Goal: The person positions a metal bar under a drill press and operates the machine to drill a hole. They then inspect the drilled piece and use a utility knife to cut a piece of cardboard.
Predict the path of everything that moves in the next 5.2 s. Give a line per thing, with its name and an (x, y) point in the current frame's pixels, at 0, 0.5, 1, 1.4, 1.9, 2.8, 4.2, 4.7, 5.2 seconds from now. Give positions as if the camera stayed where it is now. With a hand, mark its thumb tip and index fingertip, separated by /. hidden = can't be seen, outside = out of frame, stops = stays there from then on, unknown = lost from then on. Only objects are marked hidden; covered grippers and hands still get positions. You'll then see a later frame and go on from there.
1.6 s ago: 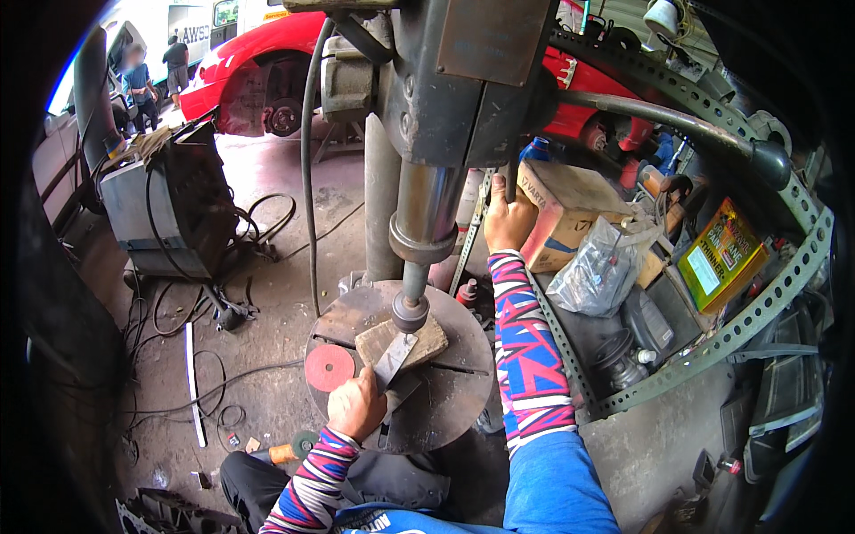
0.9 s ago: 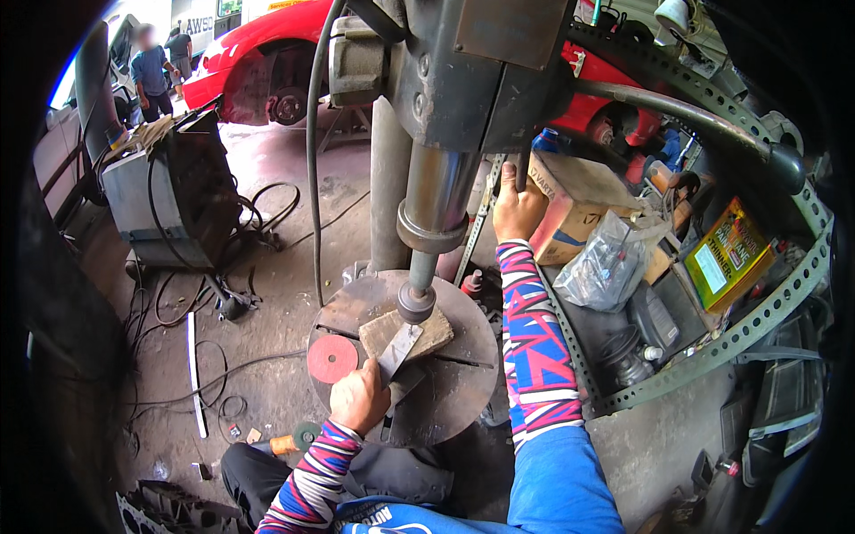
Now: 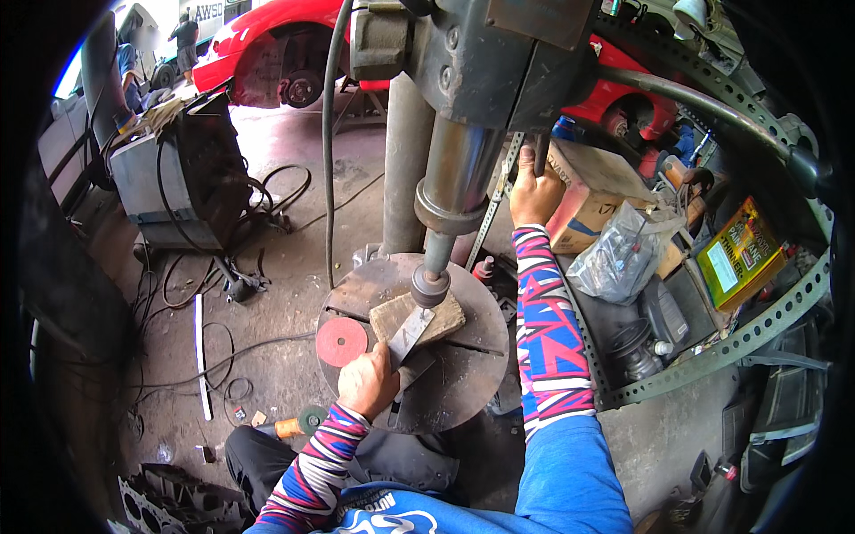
flat metal bar: (409, 334) (408, 334) (408, 335) (409, 334) (409, 334) (410, 333) (426, 317) (424, 312) (419, 318)
left hand: (390, 369)/(381, 361) (393, 371)/(381, 360) (390, 370)/(381, 361) (392, 370)/(381, 361) (391, 370)/(380, 361) (392, 371)/(381, 362) (406, 337)/(400, 337) (410, 344)/(400, 340) (407, 348)/(398, 345)
right hand: (523, 146)/(520, 163) (523, 146)/(521, 164) (523, 144)/(521, 164) (524, 142)/(524, 170) (522, 143)/(521, 161) (525, 142)/(521, 156) (541, 158)/(548, 162) unknown

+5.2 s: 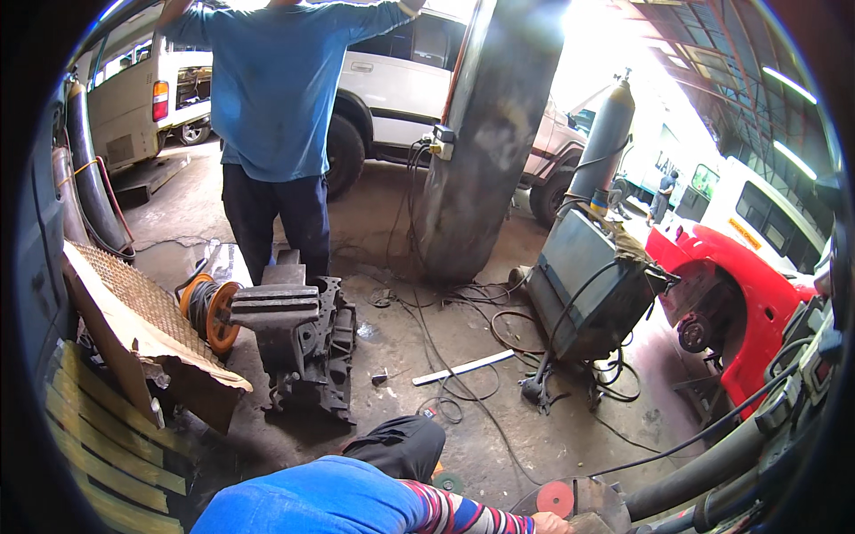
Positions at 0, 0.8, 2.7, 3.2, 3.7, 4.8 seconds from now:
flat metal bar: outside outside hidden hidden (544, 528) (459, 464)
left hand: outside outside/(546, 533) outside/(557, 529) outside/(552, 533) outside/(510, 519) (445, 476)/(432, 468)
right hand: (727, 529)/(736, 532) (748, 514)/(734, 525) unknown

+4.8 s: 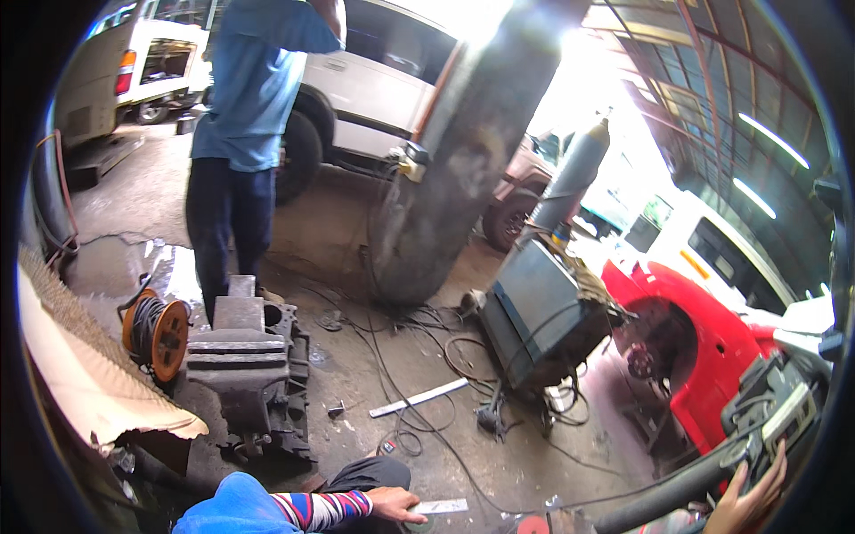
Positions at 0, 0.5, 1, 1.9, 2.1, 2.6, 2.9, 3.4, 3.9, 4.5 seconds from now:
left hand: (428, 521)/(409, 510) (417, 517)/(403, 506) (415, 508)/(398, 503) stops
right hand: (749, 459)/(781, 438) (454, 531)/(457, 516) (436, 527)/(440, 514) (423, 531)/(426, 525) (424, 531)/(427, 524) outside/(412, 529) outside/(408, 532) outside outside outside

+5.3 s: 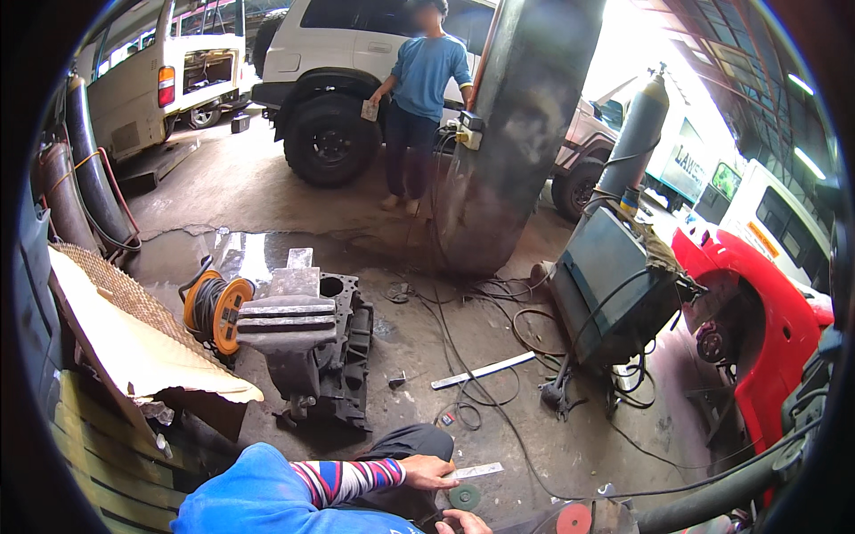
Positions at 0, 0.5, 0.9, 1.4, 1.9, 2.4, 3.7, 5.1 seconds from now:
flat metal bar: (474, 471) (475, 472) (475, 471) (475, 471) (474, 471) (474, 469) (532, 533) (489, 426)
left hand: (460, 484)/(448, 477) (460, 484)/(445, 478) (460, 484)/(443, 479) (460, 483)/(442, 480) (460, 483)/(443, 479) (460, 481)/(443, 477) outside (477, 441)/(483, 443)
right hand: (439, 525)/(449, 513) (435, 526)/(445, 513) (433, 525)/(443, 513) (432, 522)/(441, 510) (432, 522)/(442, 509) (429, 519)/(438, 506) outside (488, 503)/(485, 492)

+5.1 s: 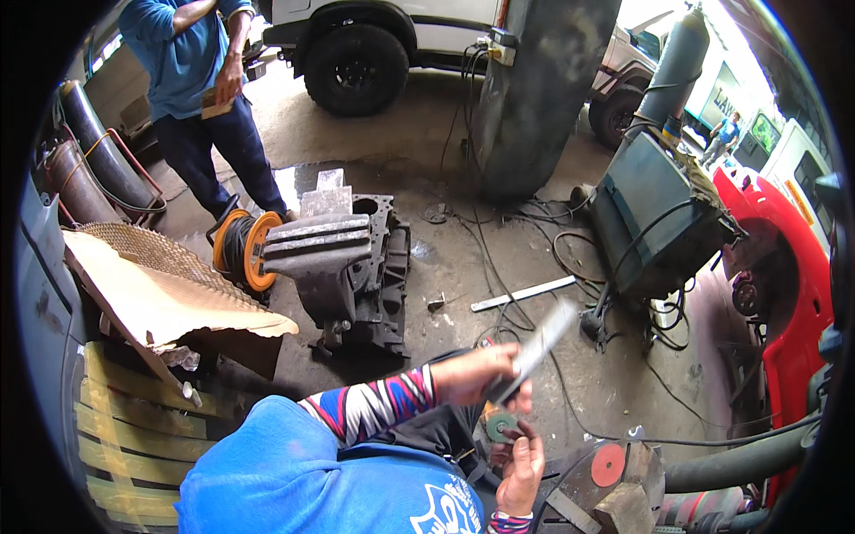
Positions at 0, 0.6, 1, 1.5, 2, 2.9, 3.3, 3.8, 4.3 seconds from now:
flat metal bar: (534, 350) (477, 325) (466, 331) (470, 299) (443, 267) (543, 398) (543, 381) (519, 343) (406, 180)
left hand: (521, 367)/(528, 369) (485, 342)/(467, 356) (473, 352)/(456, 361) (494, 344)/(510, 340) (497, 320)/(500, 308) (507, 403)/(526, 347) (507, 390)/(521, 347) (493, 361)/(505, 340) (393, 197)/(434, 205)
right hand: (528, 438)/(526, 424) (562, 372)/(554, 354) (492, 396)/(502, 384) (514, 362)/(526, 347) (498, 362)/(501, 363) (521, 413)/(520, 376) (512, 419)/(530, 388) outside/(395, 532) (415, 532)/(387, 499)

